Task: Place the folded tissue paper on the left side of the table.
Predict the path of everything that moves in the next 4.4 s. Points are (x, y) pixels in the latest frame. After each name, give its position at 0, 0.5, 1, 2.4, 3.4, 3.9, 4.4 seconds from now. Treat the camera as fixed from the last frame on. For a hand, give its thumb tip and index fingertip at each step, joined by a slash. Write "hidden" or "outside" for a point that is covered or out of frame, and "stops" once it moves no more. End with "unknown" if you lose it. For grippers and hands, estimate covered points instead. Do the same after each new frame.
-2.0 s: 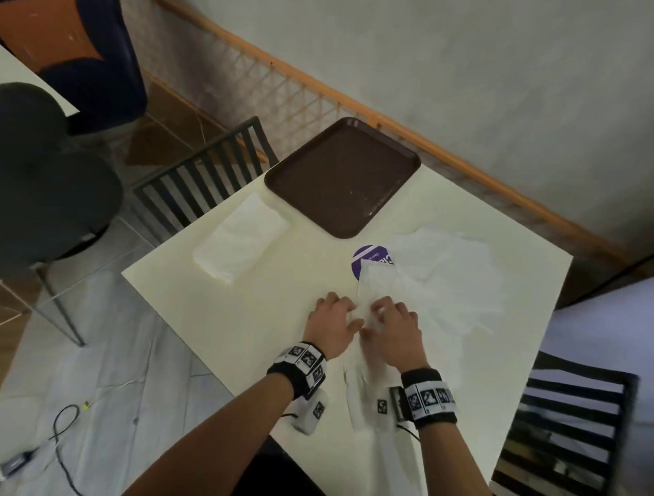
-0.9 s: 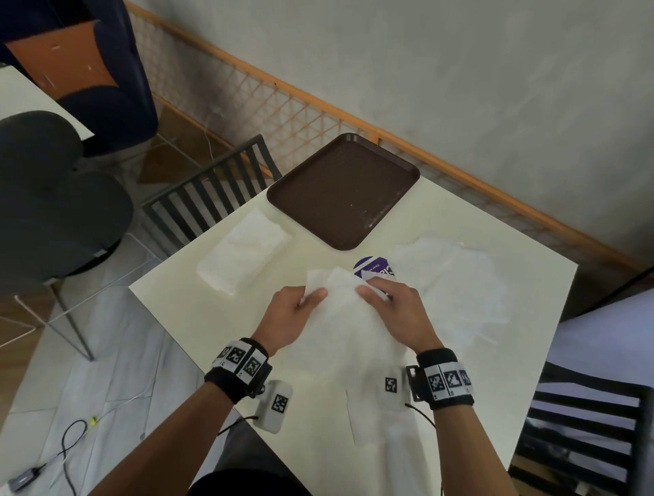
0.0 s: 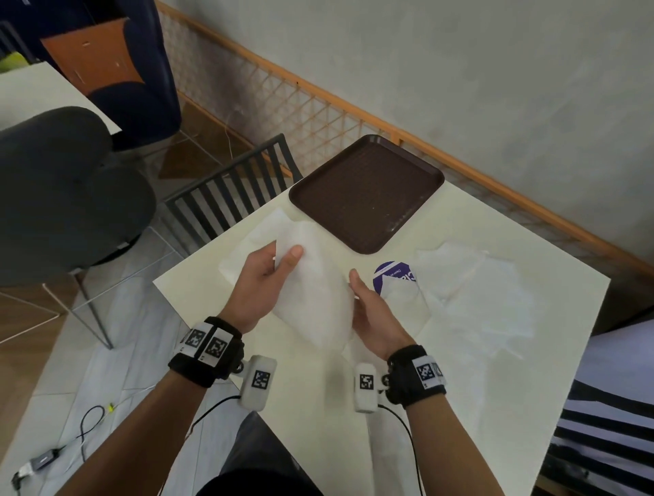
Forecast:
white tissue paper: (315, 286) (313, 300) (290, 282) (271, 246) (271, 246) (271, 246) hidden
white tissue paper: hidden hidden hidden (395, 337) (417, 309) (344, 276) (262, 244)
left hand: (297, 248)/(305, 256) (270, 288)/(275, 281) (239, 276)/(260, 280) (381, 354)/(368, 329) (390, 322)/(388, 293) (314, 274)/(311, 273) (235, 253)/(224, 243)
right hand: (349, 273)/(325, 285) (352, 296)/(348, 287) (333, 269)/(333, 275) (401, 334)/(420, 308) (465, 281)/(474, 278) (378, 263)/(381, 256) (285, 221)/(289, 211)

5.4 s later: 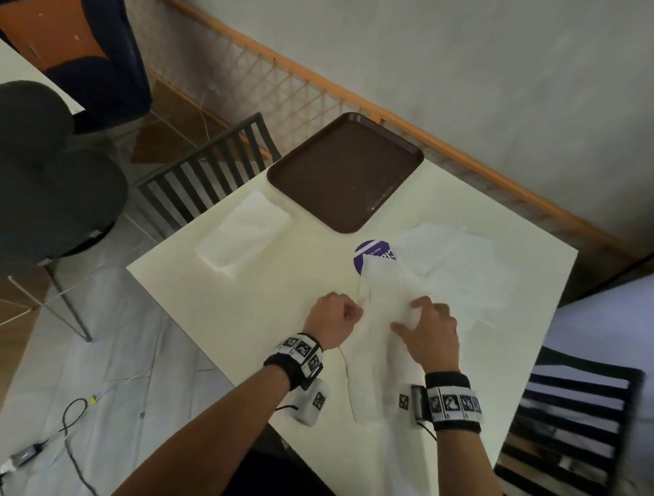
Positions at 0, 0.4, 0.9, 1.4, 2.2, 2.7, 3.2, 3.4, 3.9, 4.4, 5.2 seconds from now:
white tissue paper: (386, 322) (394, 308) (390, 305) (332, 283) (262, 219) (238, 228) (244, 227) stops
white tissue paper: hidden hidden hidden hidden hidden hidden hidden (378, 310) (383, 311) (367, 279) (294, 250)
left hand: (361, 311)/(356, 314) (386, 294)/(373, 285) (389, 264)/(377, 268) (307, 232)/(303, 214) (220, 221)/(214, 226) (207, 240)/(201, 234) (300, 294)/(298, 295) (361, 330)/(346, 316) (383, 322)/(365, 291) (333, 266)/(329, 269) (242, 235)/(254, 248)
right hand: (396, 326)/(413, 310) (390, 335)/(409, 315) (393, 318)/(426, 306) (372, 269)/(383, 249) (294, 200)/(300, 198) (260, 202)/(264, 192) (345, 260)/(349, 249) (374, 307)/(386, 273) (402, 287)/(403, 279) (392, 281)/(404, 254) (336, 233)/(334, 240)

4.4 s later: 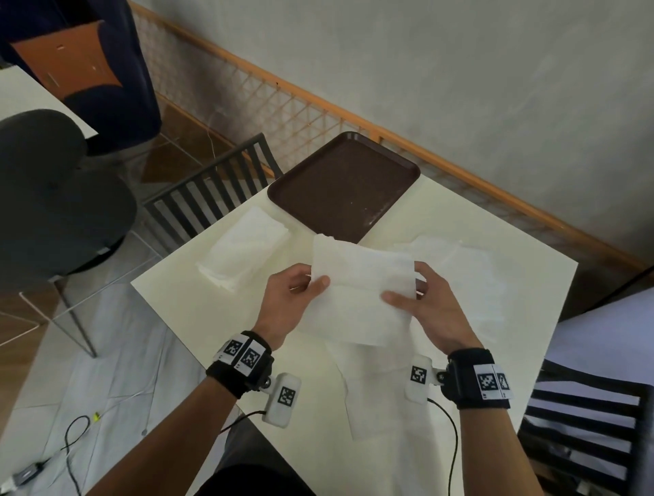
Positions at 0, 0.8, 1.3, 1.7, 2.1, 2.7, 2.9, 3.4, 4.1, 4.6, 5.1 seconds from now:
white tissue paper: (361, 291) (289, 264) (239, 236) (244, 241) (244, 241) (244, 241) (244, 241) (244, 241) (244, 241) (244, 241) hidden
white tissue paper: hidden hidden hidden hidden (354, 341) (366, 351) (365, 342) (349, 294) (297, 262) (266, 268) (237, 241)
left hand: (327, 279)/(323, 282) (240, 250)/(250, 263) (209, 257)/(214, 253) (219, 268)/(220, 258) (320, 326)/(317, 322) (350, 331)/(344, 324) (368, 339)/(356, 294) (323, 266)/(316, 254) (259, 256)/(266, 249) (215, 252)/(233, 259) (222, 259)/(216, 256)
right hand: (385, 293)/(397, 267) (330, 247)/(328, 254) (262, 218)/(259, 213) (269, 226)/(266, 218) (361, 311)/(357, 301) (382, 345)/(389, 336) (374, 332)/(375, 326) (377, 288)/(408, 250) (333, 264)/(331, 253) (299, 245)/(304, 256) (260, 216)/(257, 214)

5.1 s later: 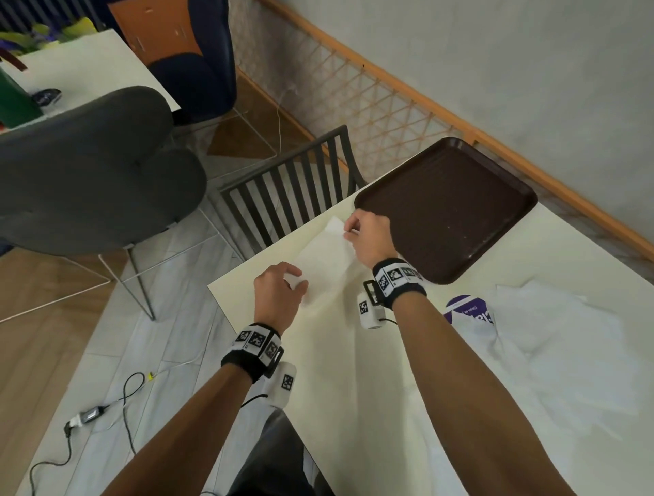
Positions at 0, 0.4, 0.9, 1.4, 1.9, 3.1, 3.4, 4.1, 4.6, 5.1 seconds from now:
white tissue paper: hidden hidden (469, 410) (478, 414) (516, 370) (325, 262) stops
white tissue paper: hidden hidden hidden hidden hidden hidden hidden (459, 435) (463, 415) (452, 386)
left hand: (306, 281)/(301, 276) (327, 302)/(328, 294) (451, 416)/(440, 384) (471, 410)/(451, 356) (472, 357)/(472, 335) (302, 281)/(299, 273) (308, 292)/(310, 282) (452, 447)/(441, 394) (455, 394)/(449, 390) (399, 355)/(414, 361)
right hand: (349, 234)/(347, 231) (371, 254)/(373, 252) (483, 420)/(516, 397) (496, 419)/(514, 409) (574, 392)/(575, 370) (357, 240)/(349, 240) (362, 254)/(363, 246) (478, 438)/(497, 393) (486, 436)/(489, 401) (497, 372)/(508, 377)

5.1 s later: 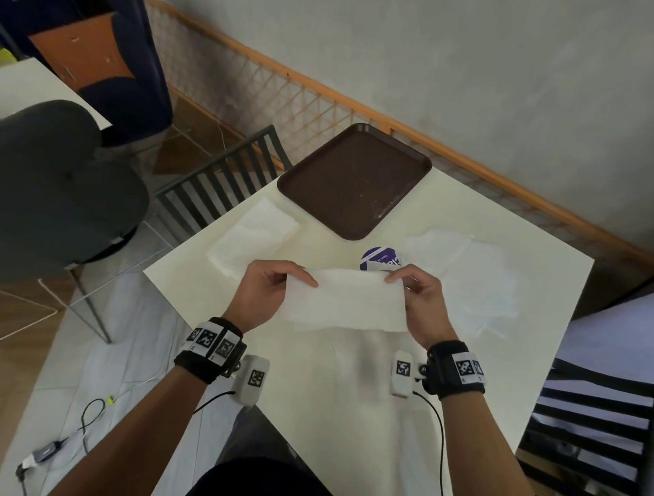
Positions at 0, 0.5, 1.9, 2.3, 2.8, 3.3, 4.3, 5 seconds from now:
white tissue paper: (345, 300) (288, 275) (250, 235) (254, 239) stops
left hand: (301, 283)/(311, 284) (241, 273)/(260, 260) (253, 263)/(248, 235) (320, 290)/(318, 288) (354, 328)/(352, 312) (336, 334)/(346, 331) (329, 294)/(325, 289) (357, 325)/(354, 330)
right hand: (388, 290)/(389, 286) (306, 267)/(315, 231) (259, 223)/(271, 201) (336, 259)/(337, 254) (398, 316)/(401, 305) (424, 343)/(410, 334) (410, 338)/(424, 335) (399, 322)/(411, 307)

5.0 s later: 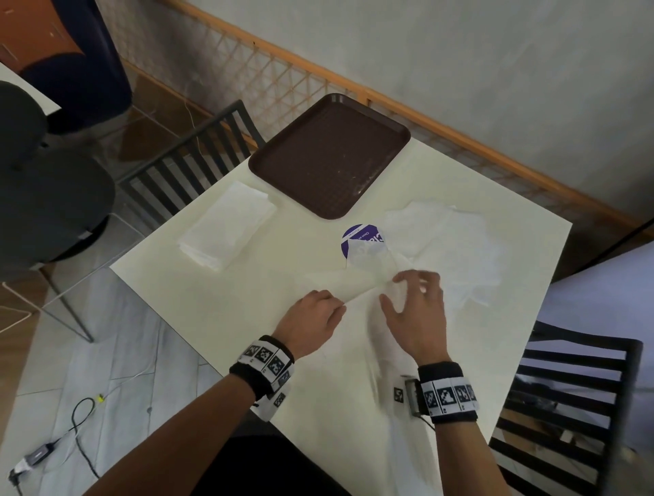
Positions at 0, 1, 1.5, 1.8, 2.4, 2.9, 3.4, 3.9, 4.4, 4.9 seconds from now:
white tissue paper: (353, 312) (218, 214) (228, 223) (228, 223) (228, 223) (228, 223) (228, 223) hidden hidden hidden
white tissue paper: hidden hidden hidden (331, 325) (335, 306) (330, 315) (323, 306) (234, 205) (221, 213) (222, 220)
left hand: (340, 307)/(337, 312) (185, 223)/(190, 221) (216, 243)/(212, 239) (302, 287)/(291, 274) (308, 283)/(307, 277) (282, 290)/(300, 288) (315, 296)/(311, 294) (204, 223)/(196, 221) (200, 239)/(201, 237) (295, 287)/(297, 285)
right hand: (382, 300)/(394, 284) (242, 187)/(235, 181) (260, 203)/(260, 196) (332, 276)/(335, 259) (369, 286)/(369, 280) (393, 314)/(368, 308) (332, 301)/(337, 293) (272, 187)/(282, 177) (250, 193)/(255, 186) (357, 255)/(360, 232)

